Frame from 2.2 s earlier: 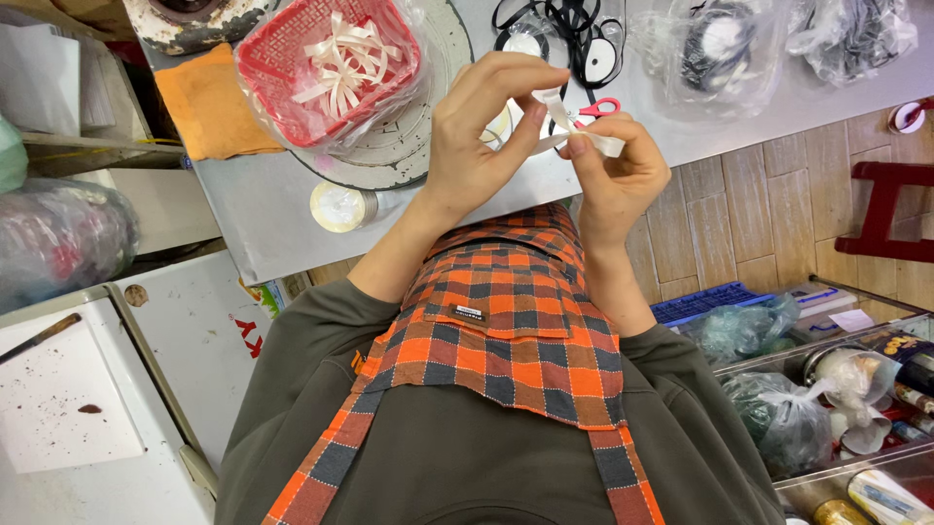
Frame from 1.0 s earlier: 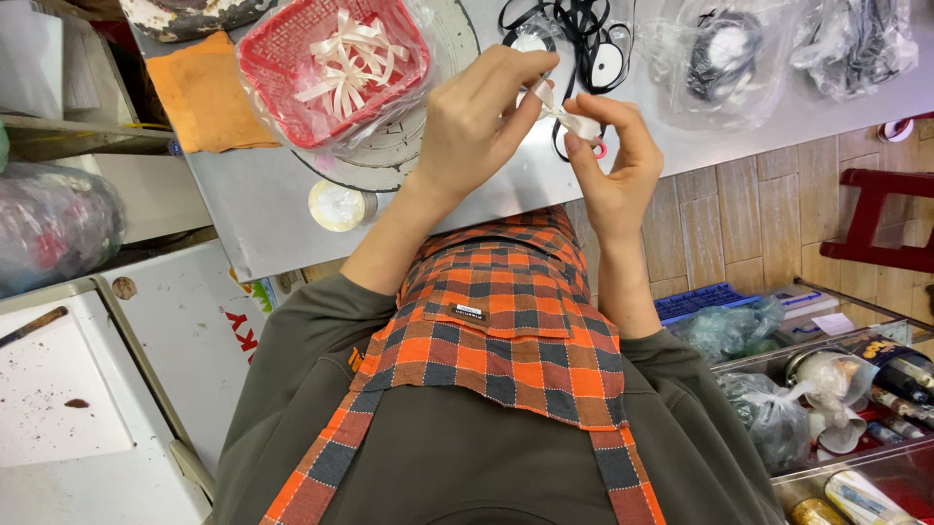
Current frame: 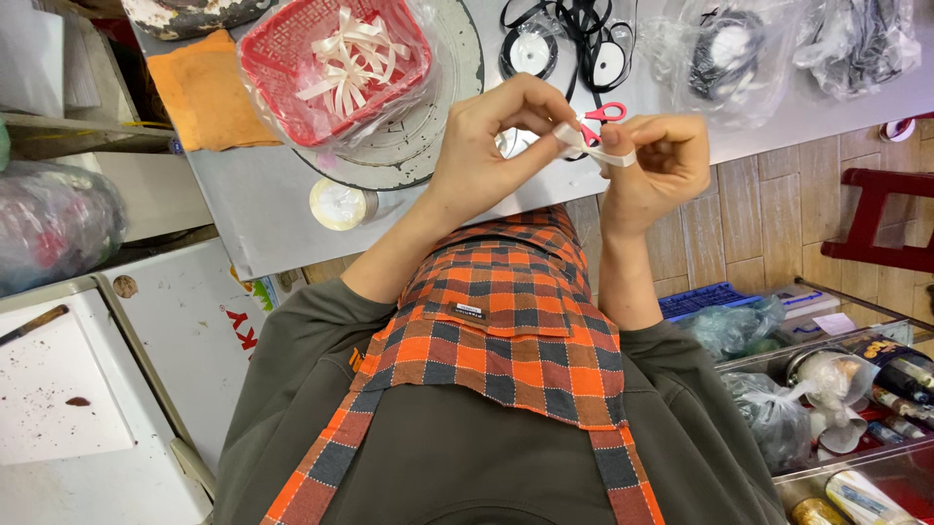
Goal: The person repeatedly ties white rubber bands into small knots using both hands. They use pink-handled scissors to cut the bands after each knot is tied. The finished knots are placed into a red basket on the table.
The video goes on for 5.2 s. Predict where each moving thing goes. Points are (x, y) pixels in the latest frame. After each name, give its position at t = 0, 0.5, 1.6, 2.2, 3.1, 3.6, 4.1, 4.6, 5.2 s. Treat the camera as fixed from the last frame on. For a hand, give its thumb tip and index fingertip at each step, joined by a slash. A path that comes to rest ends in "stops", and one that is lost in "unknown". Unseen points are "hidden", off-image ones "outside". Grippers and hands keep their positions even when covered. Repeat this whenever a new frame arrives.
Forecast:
white ribbon bow: (587, 147) (589, 136) (607, 140) (596, 131) (595, 124) (584, 119) (597, 115) (609, 125) (558, 107)
left hand: (567, 137)/(563, 116) (571, 130)/(559, 126) (576, 158)/(557, 118) (581, 124)/(586, 103) (576, 129)/(561, 77) (572, 118)/(561, 70) (577, 137)/(575, 134) (572, 156)/(578, 111) (568, 148)/(532, 130)
right hand: (612, 124)/(640, 136) (606, 118)/(628, 125) (652, 101)/(676, 117) (611, 116)/(623, 119) (620, 119)/(646, 124) (583, 150)/(588, 143) (596, 136)/(600, 128) (610, 132)/(620, 124) (607, 106)/(611, 89)

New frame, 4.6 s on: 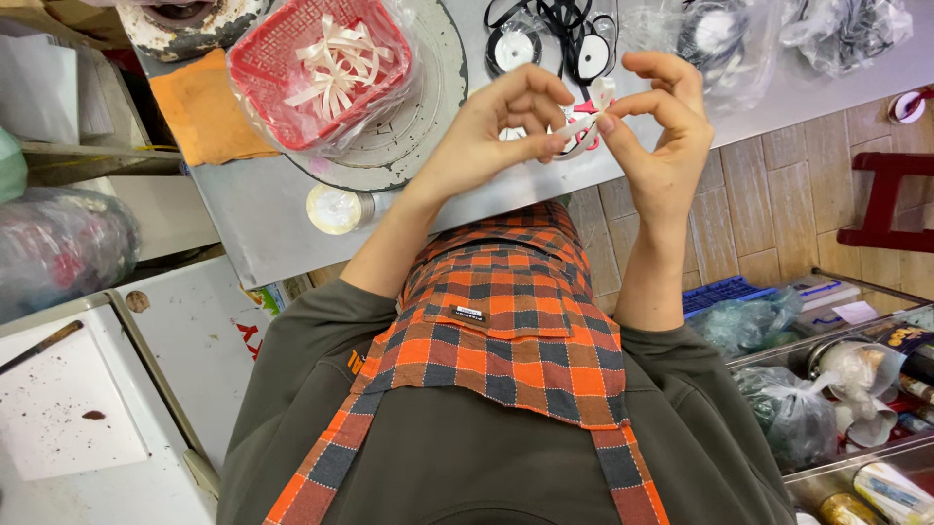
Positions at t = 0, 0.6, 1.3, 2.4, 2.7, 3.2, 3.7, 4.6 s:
white ribbon bow: (595, 114) (545, 100) (548, 87) (530, 85) (525, 91) (356, 53) hidden hidden
pink-handled scissors: (575, 115) (575, 115) (568, 115) (544, 167) (538, 168) (570, 141) (560, 127) (561, 139)
white ribbon bow: hidden hidden hidden hidden hidden (482, 162) (491, 148) (545, 124)
left hand: (561, 147)/(564, 102) (557, 140)/(521, 124) (548, 151)/(561, 115) (526, 152)/(541, 106) (520, 157)/(535, 108) (425, 107)/(390, 65) (504, 116)/(494, 56) (541, 128)/(522, 138)
right hand: (597, 121)/(607, 112) (598, 99)/(601, 81) (573, 132)/(581, 99) (578, 221)/(551, 169) (565, 209)/(550, 171) (580, 173)/(579, 137) (551, 143)/(554, 122) (569, 124)/(558, 111)

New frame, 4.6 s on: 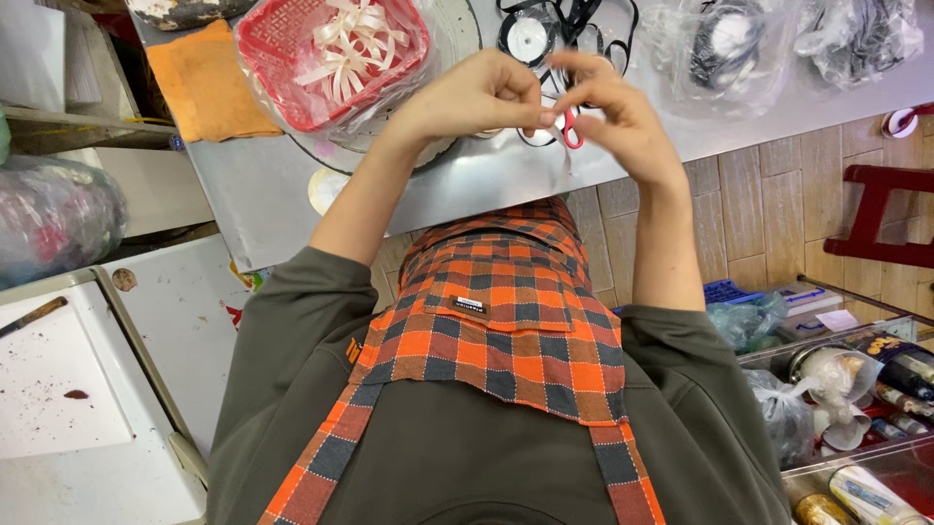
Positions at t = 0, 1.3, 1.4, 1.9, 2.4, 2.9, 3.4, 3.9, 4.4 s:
white ribbon bow: (552, 117) (607, 102) (609, 104) (597, 123) (583, 133) (579, 131) (607, 135) (591, 119) (607, 128)
left hand: (547, 119)/(528, 129) (578, 115)/(591, 98) (582, 113)/(591, 95) (578, 142)/(597, 114) (566, 161)/(592, 124) (576, 116)/(575, 70) (592, 152)/(579, 117) (551, 104)/(545, 95) (589, 158)/(574, 82)
right hand: (576, 117)/(566, 103) (616, 121)/(624, 103) (614, 124)/(615, 98) (595, 112)/(585, 109) (594, 141)/(574, 130) (614, 122)/(595, 128) (614, 129)/(640, 134) (655, 138)/(667, 128) (689, 119)/(708, 105)

